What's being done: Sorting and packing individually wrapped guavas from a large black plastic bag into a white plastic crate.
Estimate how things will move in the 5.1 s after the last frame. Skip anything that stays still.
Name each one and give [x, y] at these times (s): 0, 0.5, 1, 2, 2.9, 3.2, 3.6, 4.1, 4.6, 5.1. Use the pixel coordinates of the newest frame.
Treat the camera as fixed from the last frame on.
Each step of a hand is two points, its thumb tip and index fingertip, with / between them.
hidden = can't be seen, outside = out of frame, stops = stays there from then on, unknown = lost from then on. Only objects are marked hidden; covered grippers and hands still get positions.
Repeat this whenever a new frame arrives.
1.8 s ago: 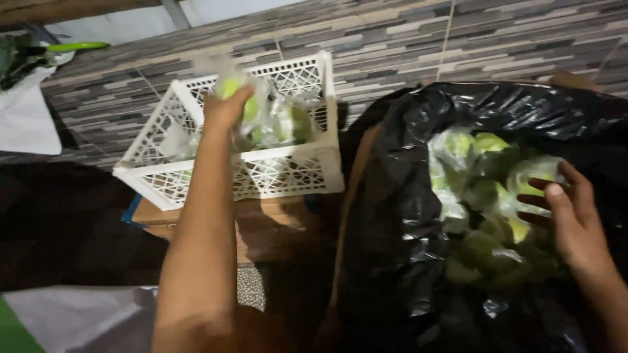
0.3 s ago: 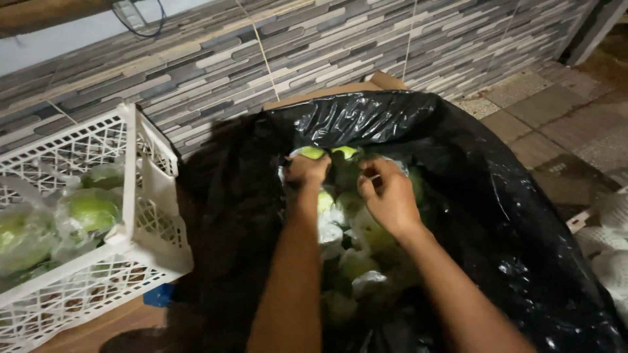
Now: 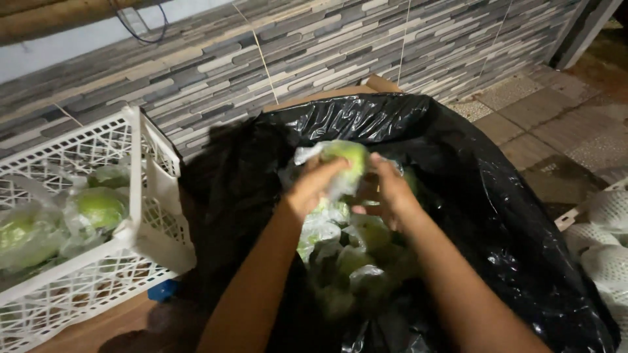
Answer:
plastic-wrapped green guava: [342, 165] [354, 180] [346, 182] [374, 176] [374, 176] hidden hidden hidden hidden hidden
plastic-wrapped green guava: hidden hidden hidden hidden [315, 246] [351, 182] [354, 181] [357, 175] [116, 112] [134, 161]
left hand: [356, 162]/[341, 157] [366, 197]/[345, 169] [348, 179]/[331, 160] [324, 248]/[311, 245] [328, 254]/[312, 226] [361, 192]/[342, 159] [364, 193]/[344, 157] [368, 189]/[345, 155] [134, 117]/[58, 103] [126, 166]/[123, 156]
right hand: [372, 151]/[366, 161] [361, 173]/[357, 174] [368, 153]/[346, 165] [373, 202]/[382, 186] [390, 164]/[392, 156] [369, 162]/[369, 164] [354, 181]/[356, 162] [359, 172]/[361, 152] [371, 166]/[374, 144] [367, 164]/[371, 145]

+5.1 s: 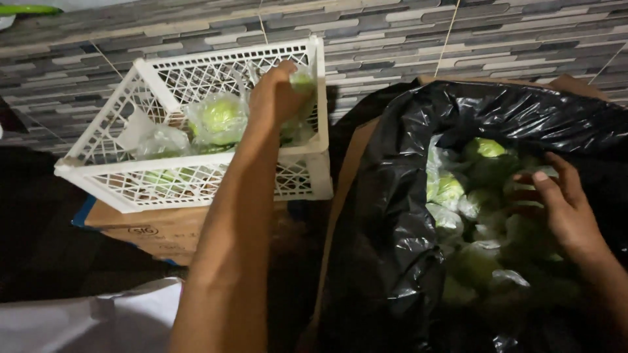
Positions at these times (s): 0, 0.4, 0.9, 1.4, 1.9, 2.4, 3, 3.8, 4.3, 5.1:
plastic-wrapped green guava: [444, 190] [444, 190] [444, 190] [443, 189] [497, 187] [527, 205] [540, 212] [386, 115] [173, 96] [212, 134]
left hand: [304, 92]/[303, 83] [313, 71]/[315, 43] [432, 175]/[428, 177] [436, 173]/[414, 167] [492, 198]/[454, 163] [488, 181]/[473, 172] [510, 223]/[502, 170] [416, 115]/[360, 81] [200, 95]/[148, 88] [264, 68]/[265, 42]
right hand: [538, 173]/[546, 155] [535, 174]/[543, 156] [525, 168]/[529, 155] [518, 168]/[525, 153] [510, 172]/[513, 151] [495, 195]/[511, 159] [517, 188]/[514, 176] [535, 178]/[530, 156] [520, 180]/[520, 161] [521, 181]/[520, 167]

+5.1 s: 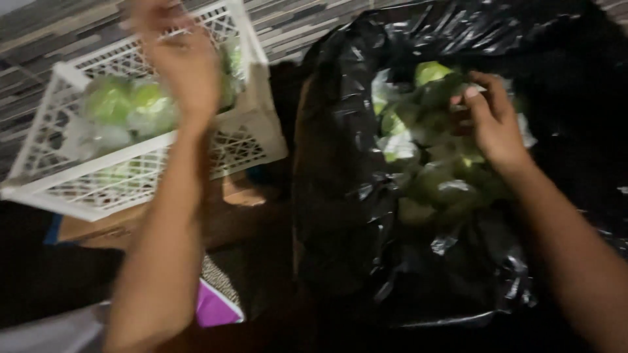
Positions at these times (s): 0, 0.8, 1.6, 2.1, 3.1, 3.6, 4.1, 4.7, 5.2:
plastic-wrapped green guava: hidden [386, 138] [450, 97] [469, 96] [478, 110] [482, 113] [466, 90] [498, 84] [498, 84]
plastic-wrapped green guava: hidden hidden hidden hidden hidden hidden hidden [454, 153] [476, 165]
left hand: [179, 32]/outside [394, 124]/[388, 129] [451, 84]/[425, 82] [478, 128]/[447, 65] [481, 128]/[463, 83] [483, 117]/[464, 86] [462, 86]/[444, 77] [402, 150]/[389, 138] [402, 152]/[378, 120]
right hand: [470, 90]/[469, 77] [480, 81]/[479, 69] [513, 51]/[448, 74] [472, 85]/[468, 80] [535, 63]/[480, 71] [549, 62]/[492, 72] [483, 85]/[492, 54] [437, 173]/[435, 138] [477, 96]/[474, 109]

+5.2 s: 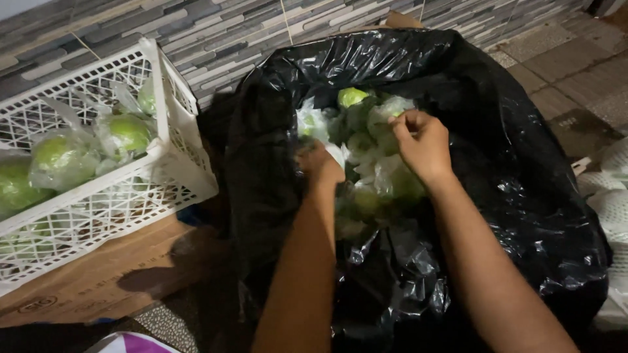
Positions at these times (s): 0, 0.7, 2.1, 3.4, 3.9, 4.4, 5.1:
plastic-wrapped green guava: [324, 157] [346, 116] [345, 120] [64, 124] stops
plastic-wrapped green guava: [311, 124] [311, 124] [311, 124] [311, 124] [320, 131] [325, 136] [352, 104]
left hand: [346, 173]/[320, 145] [357, 122]/[328, 98] [381, 138]/[356, 101] [291, 81]/[284, 76] [323, 122]/[321, 126] [320, 115]/[311, 117] [360, 118]/[341, 99]
right hand: [394, 121]/[394, 132] [368, 93]/[334, 117] [376, 115]/[363, 98] [407, 87]/[407, 80] [395, 89]/[394, 80] [402, 88]/[401, 79] [376, 81]/[347, 96]

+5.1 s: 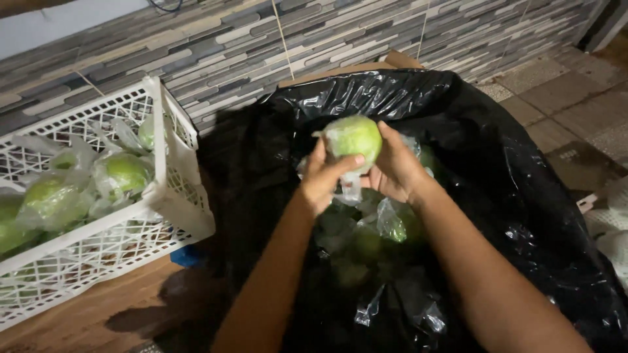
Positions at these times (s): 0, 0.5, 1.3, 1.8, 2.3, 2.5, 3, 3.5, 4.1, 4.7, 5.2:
plastic-wrapped green guava: [352, 143] [353, 153] [345, 156] [235, 91] [97, 141] [98, 142] stops
plastic-wrapped green guava: hidden hidden hidden hidden hidden hidden hidden [324, 166] [346, 161] [352, 162] [351, 154]
left hand: [360, 154]/[341, 133] [361, 160]/[345, 136] [353, 158]/[331, 142] [223, 101]/[224, 88] [123, 141]/[88, 126] [112, 129]/[92, 104] [330, 143]/[338, 147] [327, 136]/[324, 142] [304, 113]/[305, 116] [362, 157]/[348, 137] [358, 138]/[353, 141]
right hand: [375, 119]/[347, 132] [364, 146]/[356, 134] [343, 183]/[345, 132] [356, 171]/[366, 114] [357, 169]/[363, 120] [359, 165]/[363, 121] [398, 130]/[407, 109] [392, 127]/[399, 110] [354, 135]/[339, 144] [361, 150]/[356, 129] [386, 127]/[384, 112]

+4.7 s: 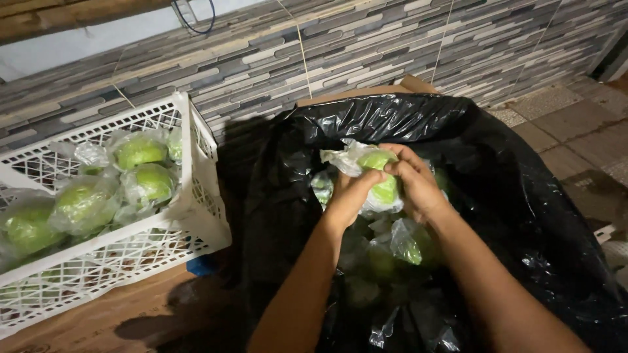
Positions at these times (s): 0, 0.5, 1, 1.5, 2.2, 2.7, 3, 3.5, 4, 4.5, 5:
plastic-wrapped green guava: [378, 177] [379, 169] [390, 160] [395, 162] [129, 111] [74, 160] [96, 160] stops
plastic-wrapped green guava: hidden hidden hidden hidden hidden hidden hidden hidden hidden [369, 151] [369, 169]
left hand: [389, 173]/[374, 153] [388, 154]/[379, 157] [401, 187]/[368, 136] [406, 187]/[377, 136] [163, 107]/[129, 91] [106, 164]/[68, 153] [178, 122]/[155, 88] [371, 170]/[375, 165] [347, 160]/[337, 162] [378, 155]/[359, 139] [378, 183]/[360, 145]
right hand: [387, 166]/[381, 146] [414, 144]/[410, 130] [406, 154]/[397, 132] [410, 161]/[406, 128] [417, 144]/[405, 130] [408, 148]/[405, 131] [433, 142]/[434, 129] [428, 141]/[427, 131] [416, 140]/[415, 131] [392, 140]/[377, 148] [393, 148]/[364, 160]

